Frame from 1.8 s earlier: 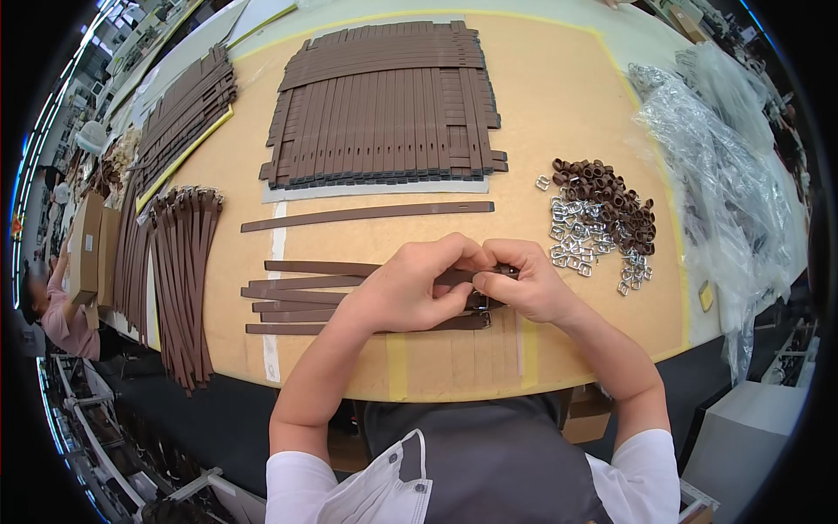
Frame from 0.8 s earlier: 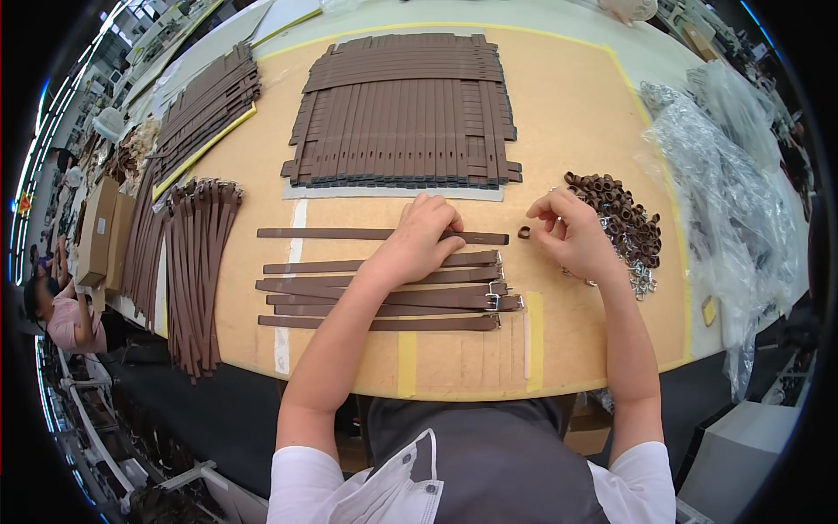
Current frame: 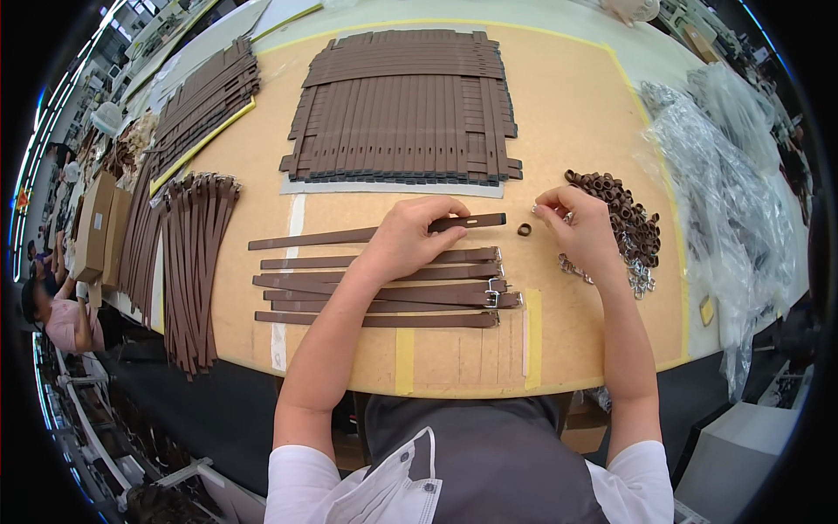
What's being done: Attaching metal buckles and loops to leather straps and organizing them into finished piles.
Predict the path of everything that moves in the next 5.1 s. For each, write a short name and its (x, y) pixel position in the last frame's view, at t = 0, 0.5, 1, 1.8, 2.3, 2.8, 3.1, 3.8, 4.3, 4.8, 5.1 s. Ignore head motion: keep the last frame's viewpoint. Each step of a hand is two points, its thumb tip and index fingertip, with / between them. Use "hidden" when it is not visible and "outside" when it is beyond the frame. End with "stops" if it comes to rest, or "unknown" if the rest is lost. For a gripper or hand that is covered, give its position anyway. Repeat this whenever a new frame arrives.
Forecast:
brown leather strap: (377, 234) (383, 239) (393, 252) (379, 248) (382, 247) (386, 253) (387, 256) (392, 272) (394, 259) (391, 270) (394, 273)
small brown leather loop: (524, 229) (517, 224) (490, 243) (460, 233) (462, 237) (468, 260) (464, 263) hidden hidden hidden hidden
silver metal buckle: (537, 211) (537, 211) (537, 211) (537, 211) (517, 237) (516, 269) (515, 278) (493, 270) (500, 259) (506, 268) (512, 271)
left hand: (463, 232)/(462, 215) (466, 238)/(469, 222) (482, 256)/(483, 232) (468, 241)/(468, 227) (469, 246)/(469, 230) (473, 271)/(475, 254) (469, 278)/(473, 260) (489, 284)/(487, 265) (486, 271)/(483, 251) (490, 277)/(488, 259) (494, 287)/(497, 267)
right hand: (541, 214)/(545, 209) (522, 219)/(518, 213) (497, 241)/(499, 222) (534, 215)/(537, 211) (522, 244)/(525, 239) (519, 266)/(521, 267) (517, 275)/(518, 275) (493, 274)/(500, 265) (522, 236)/(511, 236) (510, 262)/(495, 251) (497, 271)/(495, 273)

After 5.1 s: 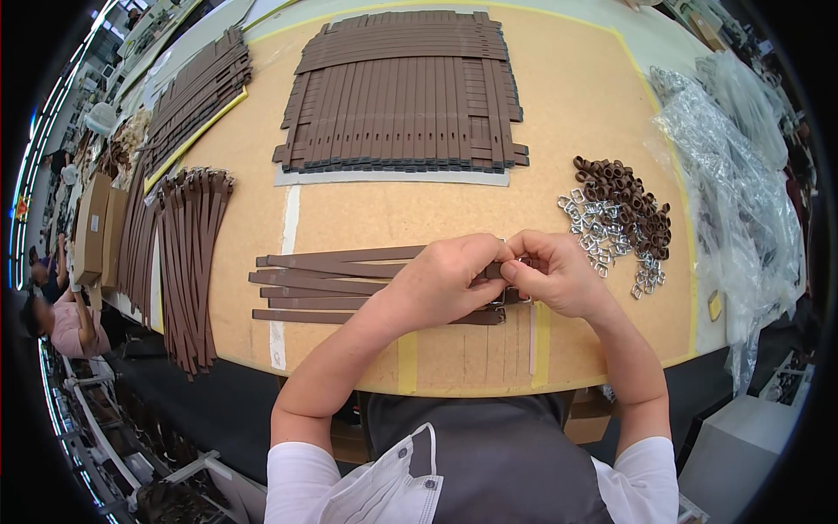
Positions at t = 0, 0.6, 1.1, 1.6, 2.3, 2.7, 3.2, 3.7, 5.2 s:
brown leather strap: (393, 271) (389, 269) (388, 269) (391, 266) (389, 272) (391, 269) (373, 257) hidden hidden
bunch of buckled brown straps: (367, 290) (367, 290) (367, 290) (367, 290) (367, 290) (367, 290) (360, 297) (373, 335) (179, 285)
left hand: (500, 283)/(503, 262) (493, 276)/(491, 257) (493, 277)/(490, 260) (497, 283)/(498, 266) (489, 291)/(505, 269) (481, 286)/(502, 266) (406, 254)/(404, 247) (382, 325)/(375, 306) (179, 295)/(184, 284)
right hand: (503, 266)/(501, 267) (509, 263)/(512, 267) (509, 264)/(513, 270) (508, 268)/(512, 271) (503, 278)/(494, 280) (494, 280)/(490, 283) (482, 262)/(493, 220) (410, 347)/(394, 277) (411, 359)/(385, 291)

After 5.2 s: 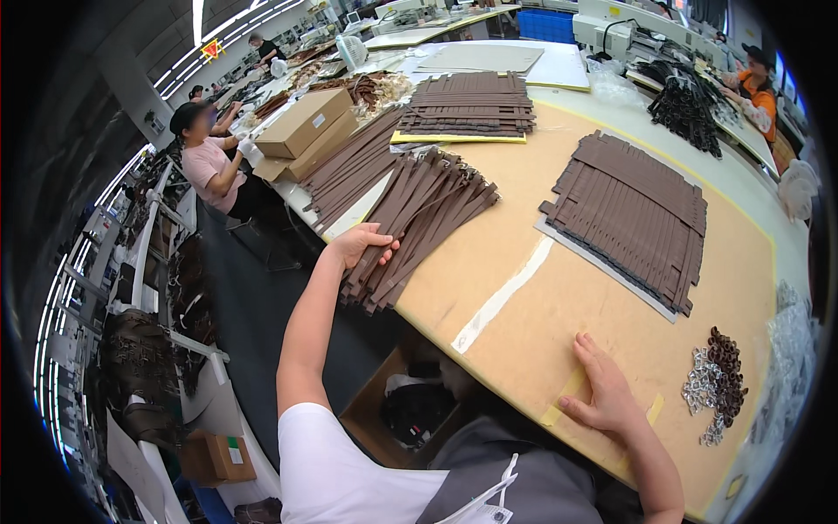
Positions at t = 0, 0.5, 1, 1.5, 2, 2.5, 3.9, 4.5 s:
bunch of plain brown straps: (644, 176) (644, 176) (644, 176) (644, 176) (644, 176) (644, 187) (653, 179) (643, 201)
left hand: (390, 236)/(397, 232) (388, 228)/(386, 229) (396, 220)/(387, 207) (559, 194)/(557, 173) (641, 176)/(631, 156) (642, 178)/(632, 157) (619, 158)/(630, 145) unknown
right hand: (563, 403)/(580, 346) (565, 400)/(581, 348) (558, 399)/(571, 351) (639, 326)/(635, 310) (691, 210)/(696, 200) (685, 215)/(692, 200) (693, 199)/(695, 206) (684, 237)/(690, 216)

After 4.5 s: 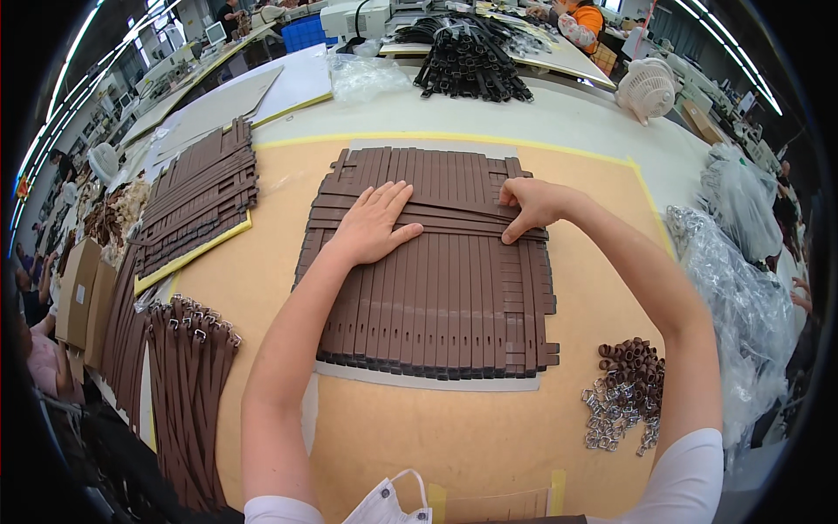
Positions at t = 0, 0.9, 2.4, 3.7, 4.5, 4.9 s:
bunch of plain brown straps: (432, 217) (434, 217) (421, 471) (423, 462) stops
right hand: (509, 239)/(509, 200) (513, 235)/(514, 230) (529, 486)/(527, 479) (547, 354)/(539, 348) (530, 345)/(521, 338) (546, 321)/(534, 318)

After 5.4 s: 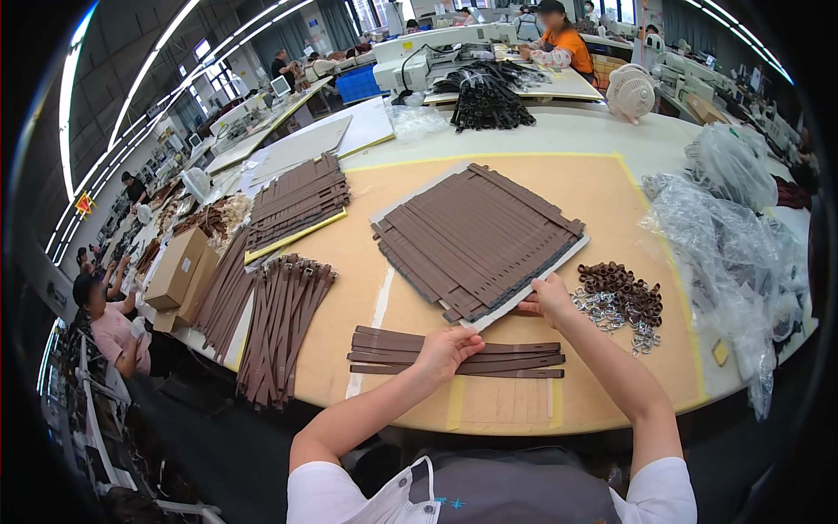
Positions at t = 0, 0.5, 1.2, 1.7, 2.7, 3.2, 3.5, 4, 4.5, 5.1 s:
stack of brown straps on grey board: (477, 241) (471, 255) (458, 244) (457, 240) stops
brown leather strap: hidden hidden hidden hidden hidden hidden hidden (459, 322) (455, 322) (448, 299)
small brown leather loop: hidden hidden hidden hidden hidden hidden hidden (576, 288) (567, 284) (505, 349)
left hand: (471, 327)/(471, 328) (533, 334)/(536, 337) (557, 302)/(563, 304) (531, 353)/(536, 336) (471, 367)/(467, 325) unknown
right hand: (533, 279)/(532, 275) (558, 269)/(550, 264) (551, 238)/(543, 231) (543, 229)/(537, 223) (565, 250)/(563, 249) (572, 295)/(569, 289) (580, 312)/(576, 308) (605, 289)/(602, 284) (568, 289)/(563, 281) (506, 355)/(505, 346)

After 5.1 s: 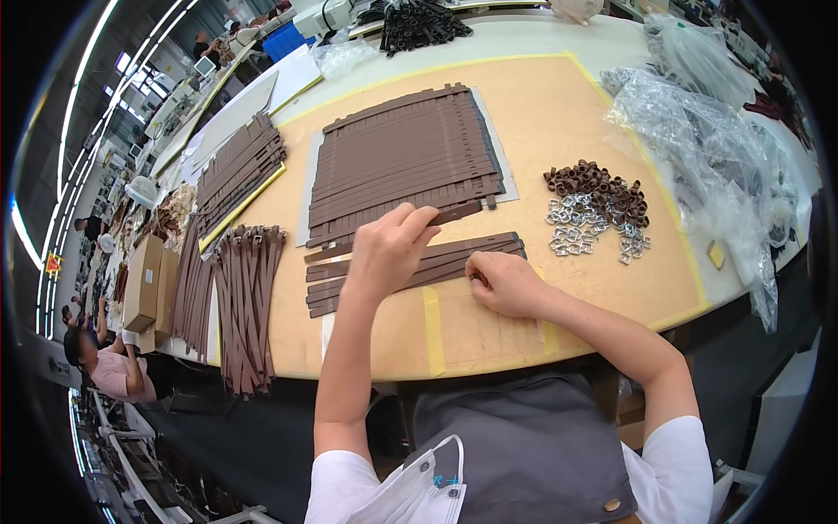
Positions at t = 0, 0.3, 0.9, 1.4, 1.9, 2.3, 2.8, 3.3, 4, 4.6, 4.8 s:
brown leather strap: (395, 232) (357, 293) (365, 301) (404, 283) (412, 281) (412, 291) (408, 294) (409, 297) (407, 295) (401, 300) (401, 301)
small brown leather loop: (475, 274) (474, 269) (503, 276) (504, 241) (504, 245) (488, 273) (480, 276) (469, 279) (474, 278) (465, 288) (465, 289)
silver metal buckle: hidden hidden hidden hidden hidden hidden (553, 219) (532, 261) (527, 268) (485, 285) (484, 286)
left hand: (435, 228)/(432, 216) (406, 283)/(403, 269) (417, 291)/(412, 279) (466, 265)/(465, 248) (466, 268)/(467, 253) (485, 285)/(492, 258) (489, 284)/(487, 269) (481, 284)/(473, 273) (486, 283)/(482, 269) (482, 297)/(480, 282) (482, 296)/(480, 281)
right hand: (478, 280)/(475, 271) (478, 276)/(478, 268) (506, 287)/(503, 276) (508, 234)/(496, 238) (509, 241)/(503, 244) (510, 255)/(507, 250) (558, 208)/(553, 205) (550, 263)/(542, 256) (531, 267)/(534, 265) (494, 285)/(499, 281) (491, 287)/(496, 280)

